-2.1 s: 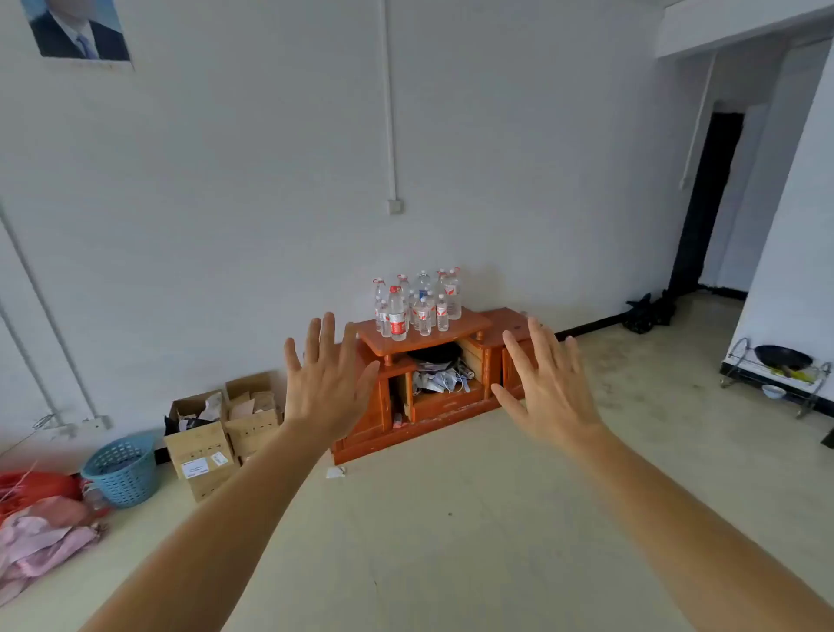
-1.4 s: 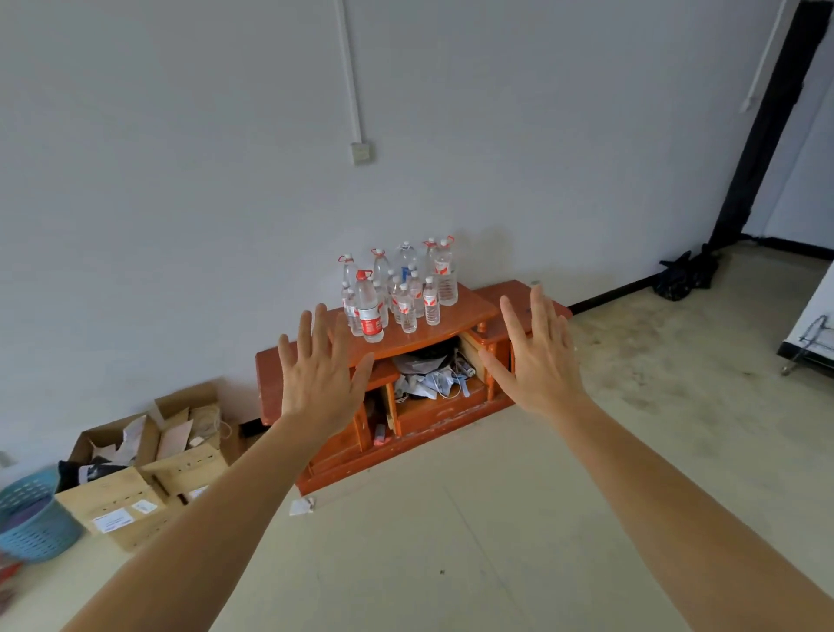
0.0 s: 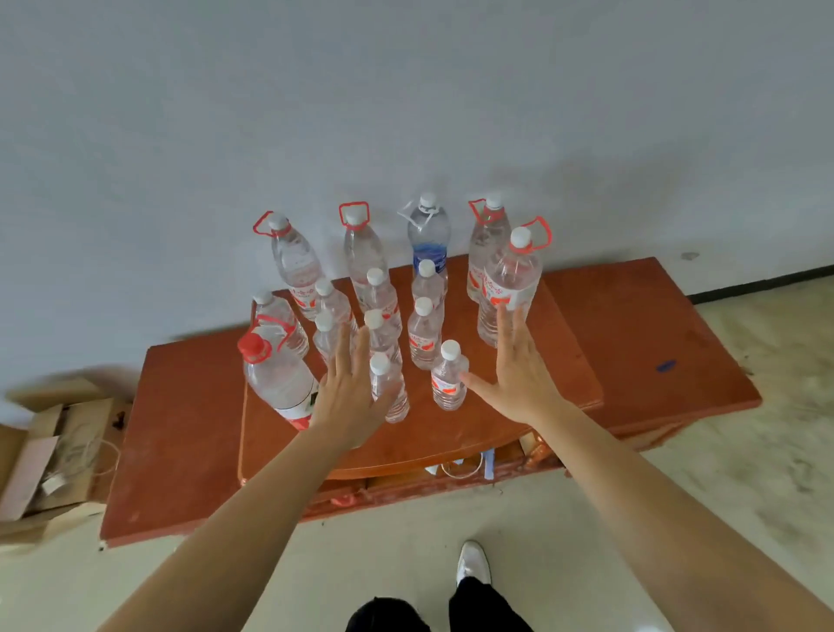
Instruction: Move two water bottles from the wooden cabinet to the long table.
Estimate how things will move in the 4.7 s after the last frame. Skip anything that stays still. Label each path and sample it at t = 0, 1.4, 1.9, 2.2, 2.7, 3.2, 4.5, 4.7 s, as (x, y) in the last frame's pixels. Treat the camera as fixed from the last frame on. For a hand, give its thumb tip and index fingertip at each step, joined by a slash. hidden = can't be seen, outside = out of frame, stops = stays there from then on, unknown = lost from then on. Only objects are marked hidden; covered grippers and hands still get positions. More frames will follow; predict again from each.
small white-capped water bottle: (388, 390) (80, 353) hidden hidden hidden hidden hidden hidden
small white-capped water bottle: (450, 377) (253, 206) hidden hidden hidden hidden hidden hidden
left hand: (403, 374)/(365, 321) (109, 347)/outside unknown
right hand: (454, 368)/(504, 298) (230, 236)/(289, 144) unknown

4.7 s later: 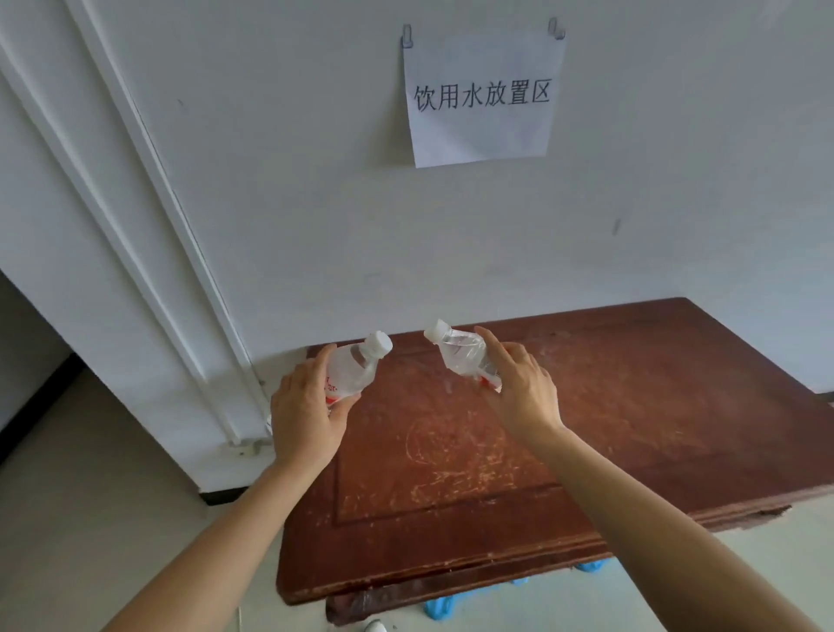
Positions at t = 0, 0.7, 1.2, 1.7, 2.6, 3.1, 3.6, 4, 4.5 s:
small white-capped water bottle: (336, 375) (365, 326) (379, 320) (381, 320) (381, 320) hidden hidden hidden hidden
small white-capped water bottle: (478, 358) (431, 318) (418, 304) (416, 309) (416, 309) hidden hidden hidden hidden
left hand: (359, 397)/(330, 350) (374, 319)/(357, 297) (388, 311)/(374, 295) (373, 312)/(362, 296) (637, 385)/(643, 324) unknown
right hand: (472, 382)/(480, 330) (417, 318)/(443, 302) (411, 307)/(421, 283) (426, 310)/(440, 288) (784, 496)/outside unknown

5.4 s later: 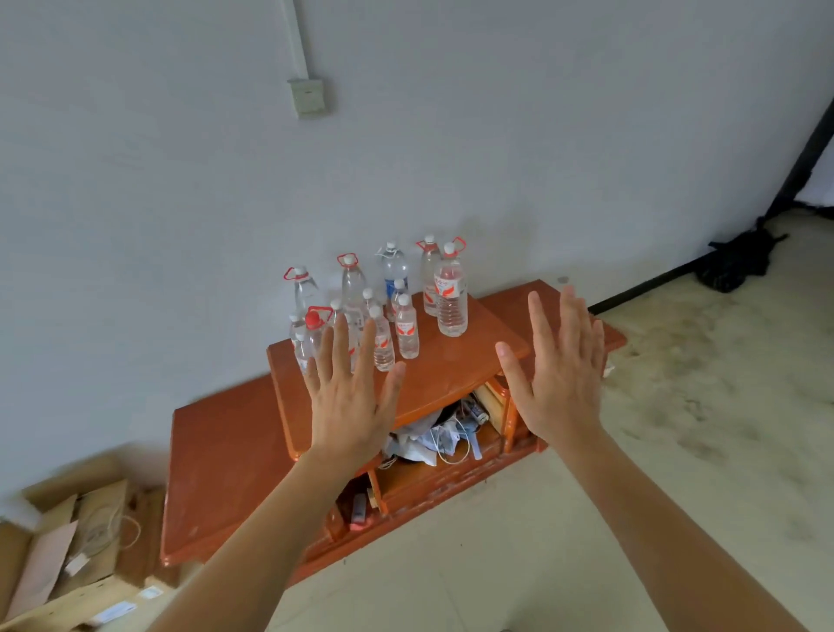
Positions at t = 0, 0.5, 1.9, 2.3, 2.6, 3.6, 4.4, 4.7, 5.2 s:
small white-capped water bottle: (380, 339) (380, 339) (396, 359) (326, 471) outside hidden hidden hidden hidden
small white-capped water bottle: (407, 327) (407, 327) (407, 329) (336, 393) outside hidden hidden hidden hidden
left hand: (397, 365)/(369, 320) (391, 278)/(364, 260) (404, 359)/(379, 352) (335, 459)/(297, 486) unknown
right hand: (504, 344)/(536, 295) (424, 243)/(444, 212) (409, 337)/(400, 316) (352, 404)/(322, 363) outside unknown

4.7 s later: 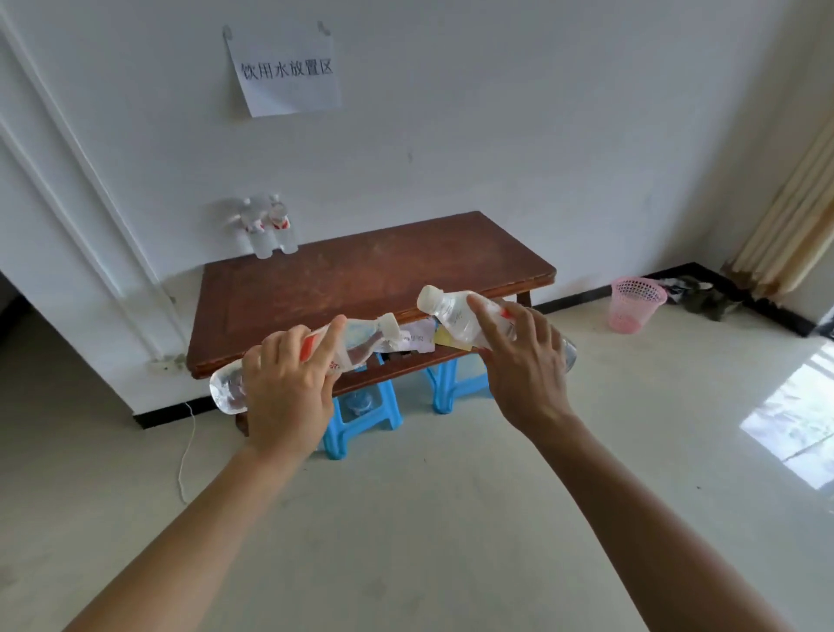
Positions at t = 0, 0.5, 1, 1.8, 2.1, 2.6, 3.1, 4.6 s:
small white-capped water bottle: (306, 361) (294, 227) (314, 202) (306, 213) (305, 214) (305, 216) (305, 216) hidden
small white-capped water bottle: (495, 327) (387, 208) (369, 186) (347, 205) (328, 205) (333, 210) (333, 210) hidden
left hand: (327, 372)/(331, 318) (307, 239)/(290, 204) (325, 203)/(302, 190) (311, 213)/(302, 209) (307, 217)/(298, 208) (304, 205)/(292, 198) (278, 151)/(270, 142) unknown
right hand: (486, 360)/(481, 296) (395, 232)/(386, 190) (373, 201)/(372, 175) (344, 209)/(356, 196) (325, 209)/(336, 198) (335, 200)/(344, 189) (336, 154)/(345, 137) unknown

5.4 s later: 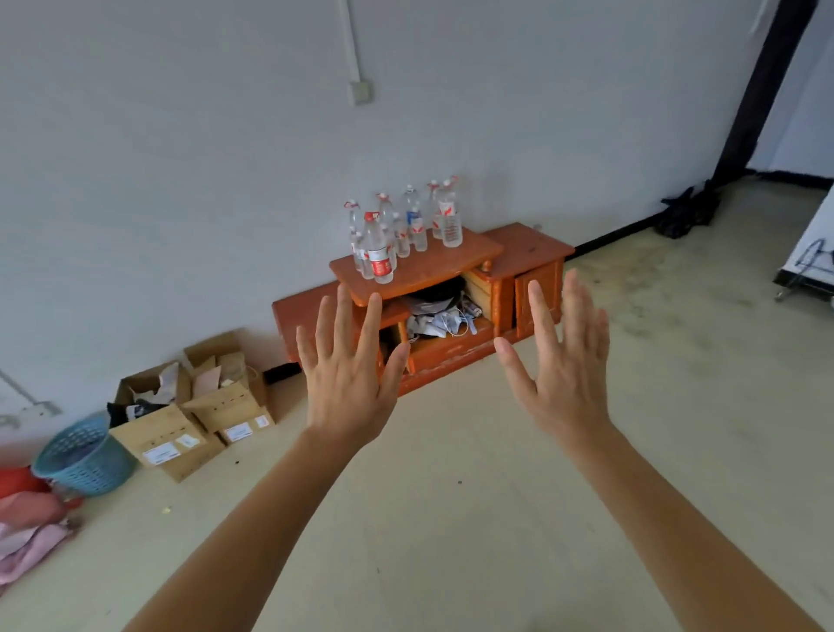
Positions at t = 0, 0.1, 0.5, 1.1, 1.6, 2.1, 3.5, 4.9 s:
small white-capped water bottle: hidden hidden (400, 236) (400, 236) (400, 236) (400, 236) (424, 246) (399, 580)
small white-capped water bottle: hidden hidden (418, 231) (418, 231) (418, 231) (418, 231) (434, 232) (136, 511)
left hand: (400, 343)/(372, 297) (412, 289)/(387, 250) (378, 222)/(356, 200) (411, 202)/(399, 187) (425, 198)/(412, 193) (410, 210)/(396, 206) (431, 241)/(419, 245) (378, 588)/(351, 574)
right hand: (504, 337)/(538, 282) (493, 288)/(524, 240) (424, 220)/(437, 186) (453, 198)/(467, 178) (444, 197)/(451, 182) (419, 206)/(426, 193) (436, 233)/(431, 230) (167, 518)/(72, 475)

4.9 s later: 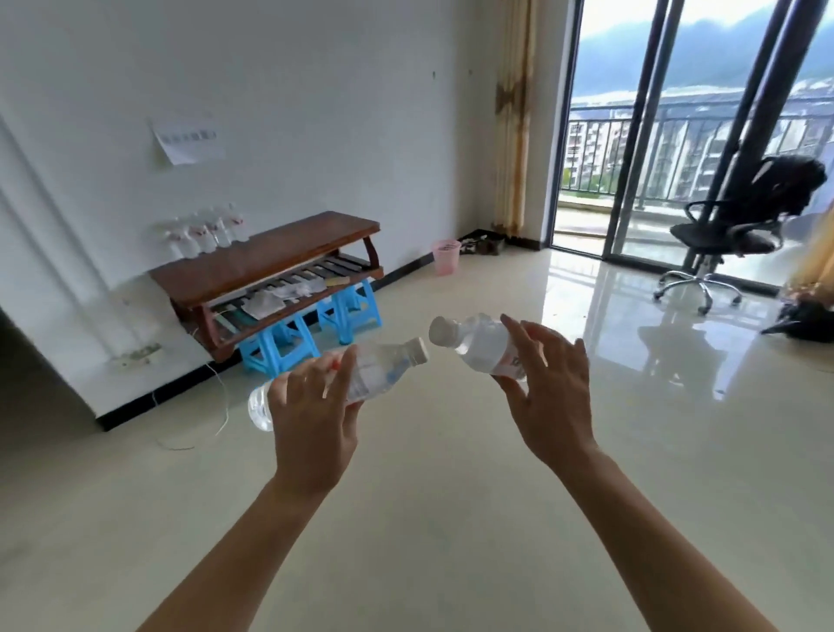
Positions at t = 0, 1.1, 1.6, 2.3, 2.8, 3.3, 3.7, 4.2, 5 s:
small white-capped water bottle: (336, 382) (269, 233) (260, 206) (245, 197) (238, 209) (209, 224) (204, 225) (202, 223) (214, 201)
small white-capped water bottle: (493, 348) (329, 207) (309, 177) (272, 177) (264, 184) (231, 200) (219, 202) (216, 202) (231, 198)
left hand: (356, 397)/(344, 346) (281, 248)/(271, 225) (265, 220)/(254, 202) (251, 210)/(238, 203) (242, 213)/(228, 213) (215, 227)/(201, 229) (211, 233)/(196, 232) (211, 233)/(195, 236) (272, 198)/(271, 198)
right hand: (499, 375)/(512, 316) (342, 238)/(330, 208) (320, 208)/(309, 183) (289, 205)/(284, 187) (271, 211)/(270, 201) (233, 225)/(237, 220) (227, 230)/(232, 224) (229, 233)/(236, 224) (306, 201)/(313, 197)

